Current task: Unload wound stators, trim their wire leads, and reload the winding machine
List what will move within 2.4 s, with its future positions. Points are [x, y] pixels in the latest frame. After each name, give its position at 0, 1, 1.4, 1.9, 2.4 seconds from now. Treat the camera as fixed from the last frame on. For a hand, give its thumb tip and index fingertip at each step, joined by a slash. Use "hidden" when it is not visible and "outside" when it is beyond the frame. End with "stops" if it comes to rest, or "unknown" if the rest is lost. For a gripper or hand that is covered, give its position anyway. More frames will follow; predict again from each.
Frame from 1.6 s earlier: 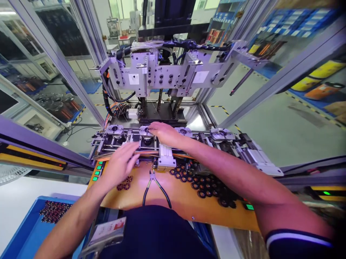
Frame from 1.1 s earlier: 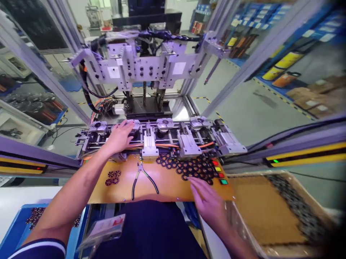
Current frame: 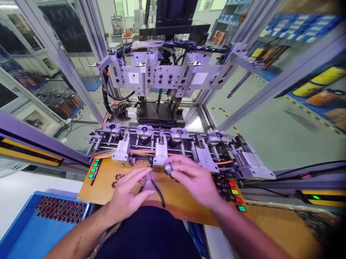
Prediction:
bare black stator core: [168, 168] [180, 131] stops
left hand: [151, 189]/[151, 171] [135, 183]/[137, 174] [169, 147]/[174, 139] [180, 146]/[186, 134] [193, 212]/[198, 191]
right hand: [171, 166]/[167, 167] [188, 134]/[178, 134] [208, 137]/[195, 131] [223, 206]/[218, 200] [221, 214]/[215, 210]

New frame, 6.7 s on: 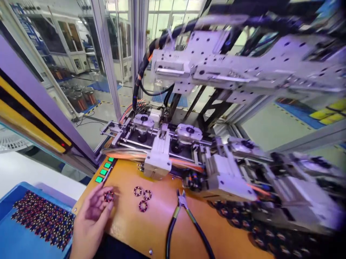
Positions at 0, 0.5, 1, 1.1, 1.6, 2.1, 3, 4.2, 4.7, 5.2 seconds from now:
wound stator with red copper coils: [109, 196] outside hidden hidden hidden hidden hidden hidden hidden hidden
left hand: [113, 203]/[103, 184] outside unknown

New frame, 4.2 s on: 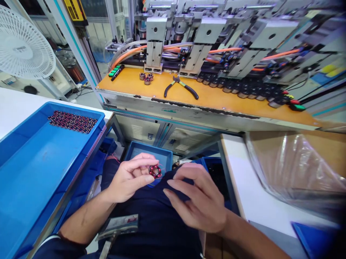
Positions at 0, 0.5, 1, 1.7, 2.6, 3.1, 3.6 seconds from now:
wound stator with red copper coils: [155, 172] [151, 168] [156, 181] [154, 188] [154, 190] [151, 192] [154, 194]
left hand: [153, 179]/[158, 164] [152, 176]/[152, 159] [152, 188]/[156, 173] [152, 195]/[158, 179] [151, 199]/[157, 180] [150, 204]/[157, 186] [148, 202]/[161, 188]
right hand: [168, 185]/[169, 182] [157, 204]/[152, 202] [162, 179]/[170, 186] [153, 169]/[160, 176] [163, 186]/[165, 196] [173, 197]/[174, 199] [166, 200]/[163, 198]

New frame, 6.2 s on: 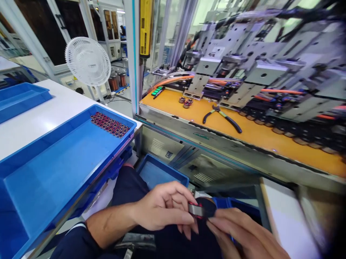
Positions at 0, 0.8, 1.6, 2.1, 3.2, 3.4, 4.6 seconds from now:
wound stator with red copper coils: [196, 210] [200, 204] [199, 205] [195, 198] [200, 204] [203, 206] [178, 181]
left hand: [192, 223]/[193, 206] [193, 221]/[181, 199] [200, 216]/[192, 197] [194, 214]/[192, 195] [206, 216]/[210, 197] [200, 217]/[209, 200] [177, 193]/[187, 191]
right hand: [211, 220]/[208, 220] [220, 208]/[217, 213] [216, 209]/[217, 216] [198, 208]/[190, 201] [201, 220]/[210, 212] [213, 227]/[216, 224] [212, 130]/[220, 122]

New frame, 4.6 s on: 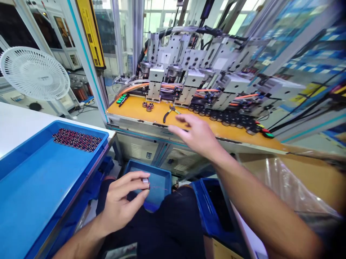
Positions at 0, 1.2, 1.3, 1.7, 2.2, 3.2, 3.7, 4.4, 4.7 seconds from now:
wound stator with red copper coils: [145, 182] [144, 182] [144, 183] [143, 185] [145, 185] [144, 187] [142, 188] stops
cutting pliers with green-black handles: [174, 112] [166, 212] [164, 211] [161, 208] [161, 207] [171, 214] [163, 214] stops
left hand: [146, 193]/[152, 188] [143, 190]/[148, 182] [143, 192]/[146, 183] [142, 193]/[146, 183] [143, 193]/[146, 184] [140, 192]/[145, 182] [138, 196]/[140, 183] [137, 198]/[138, 183] [137, 199]/[137, 182]
right hand: [166, 129]/[172, 121] [171, 235]/[160, 200] [168, 233]/[157, 198] [164, 229]/[154, 195] [162, 226]/[153, 196] [180, 241]/[169, 205] [175, 248]/[167, 207] [172, 238]/[162, 202] [166, 236]/[152, 206]

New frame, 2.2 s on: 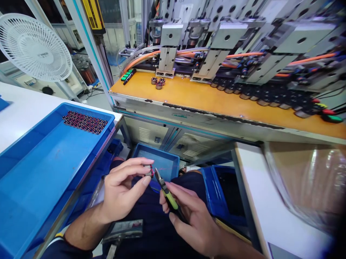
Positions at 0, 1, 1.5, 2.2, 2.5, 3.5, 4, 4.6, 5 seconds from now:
wound stator with red copper coils: [149, 172] [148, 174] [146, 175] [145, 176] [145, 176] [59, 153] hidden hidden hidden
cutting pliers with green-black handles: [168, 194] [178, 203] [169, 203] [166, 200] [168, 199] hidden hidden [194, 86] [193, 87]
left hand: [147, 179]/[151, 171] [145, 178]/[150, 169] [142, 182]/[144, 170] [142, 183]/[140, 170] [141, 184]/[140, 169] [60, 149]/[62, 148] unknown
right hand: [168, 212]/[160, 182] [187, 231]/[177, 196] [181, 239]/[175, 198] [178, 230]/[168, 193] [171, 224]/[157, 193] unknown

